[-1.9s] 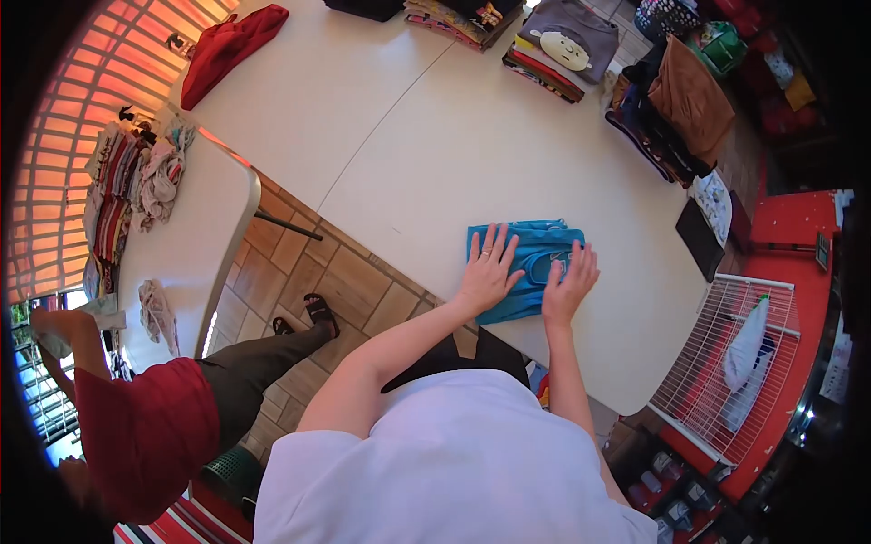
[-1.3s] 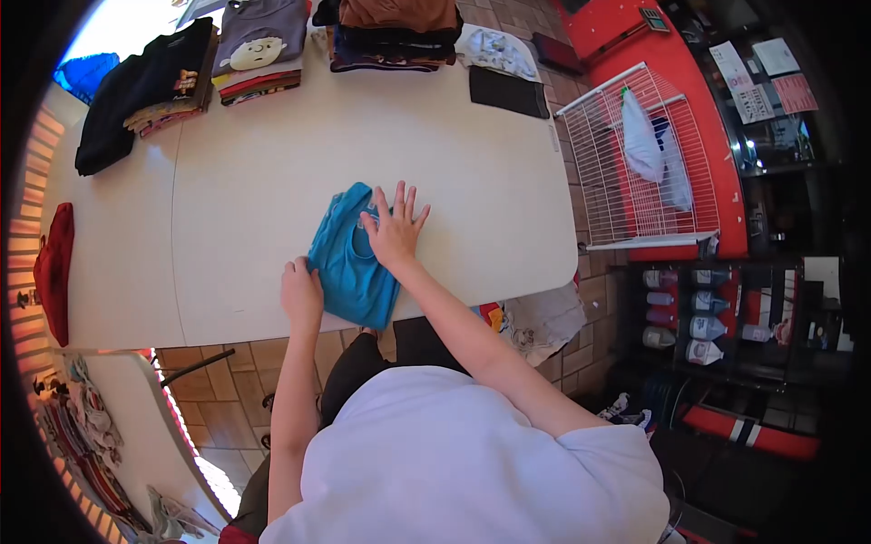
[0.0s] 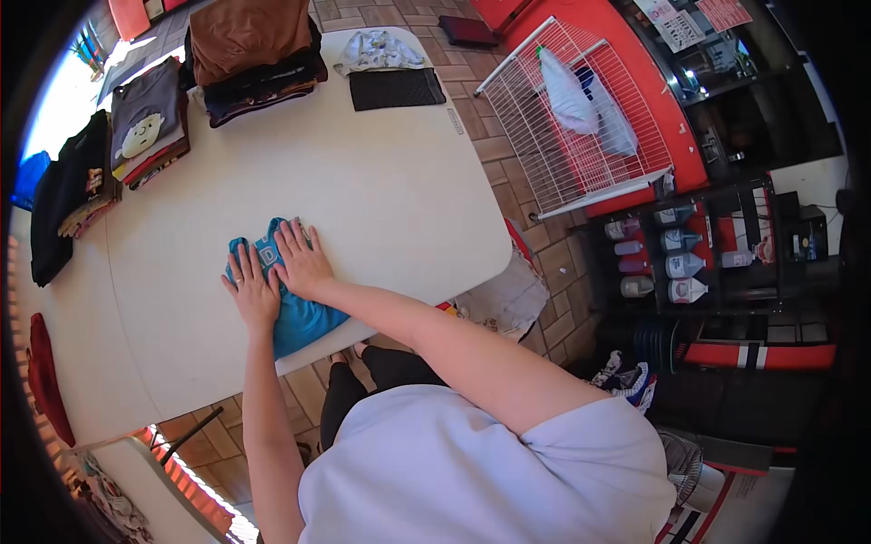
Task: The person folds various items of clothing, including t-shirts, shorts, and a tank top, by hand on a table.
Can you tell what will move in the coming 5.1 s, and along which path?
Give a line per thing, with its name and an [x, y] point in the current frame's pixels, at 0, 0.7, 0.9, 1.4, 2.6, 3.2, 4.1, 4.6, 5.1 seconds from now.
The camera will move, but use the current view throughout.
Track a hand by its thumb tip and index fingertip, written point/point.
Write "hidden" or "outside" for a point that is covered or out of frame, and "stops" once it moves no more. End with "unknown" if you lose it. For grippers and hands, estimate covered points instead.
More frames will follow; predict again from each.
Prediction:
turquoise tank top: [287, 292] [289, 288] [292, 304] [121, 105] [79, 177] [81, 168] [74, 170] stops
left hand: [270, 268]/[250, 246] [283, 330]/[254, 328] [274, 334]/[271, 331] [62, 138]/[72, 122] [47, 207]/[50, 198] [66, 186]/[63, 179] [367, 291]/[366, 271] [379, 291]/[374, 270] [449, 324]/[450, 295]

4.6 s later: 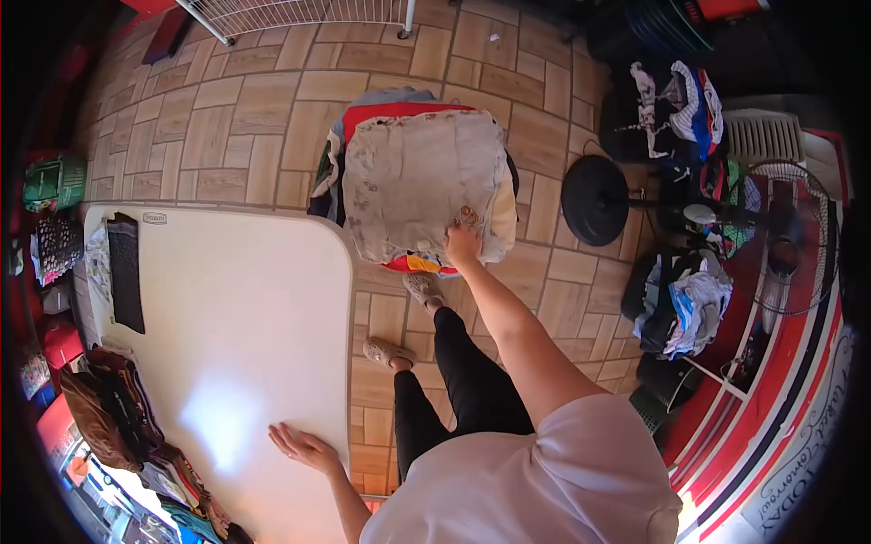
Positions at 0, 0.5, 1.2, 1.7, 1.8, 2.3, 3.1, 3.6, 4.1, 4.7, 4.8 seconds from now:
gray patterned garment: [425, 184] [363, 353] outside [247, 531] [251, 529] [275, 527] [340, 541] [346, 532] outside [302, 537] [283, 536]
left hand: [300, 434]/[280, 425] [364, 408]/[328, 396] outside [296, 543]/[277, 540] [288, 533]/[279, 530] outside outside [347, 534]/[337, 520] outside outside/[296, 540] outside
right hand: [446, 245]/[454, 231] [355, 490]/[351, 470] [301, 512]/[277, 507] [256, 531]/[256, 528] [254, 543]/[250, 536] [252, 506]/[251, 508] outside outside outside outside outside

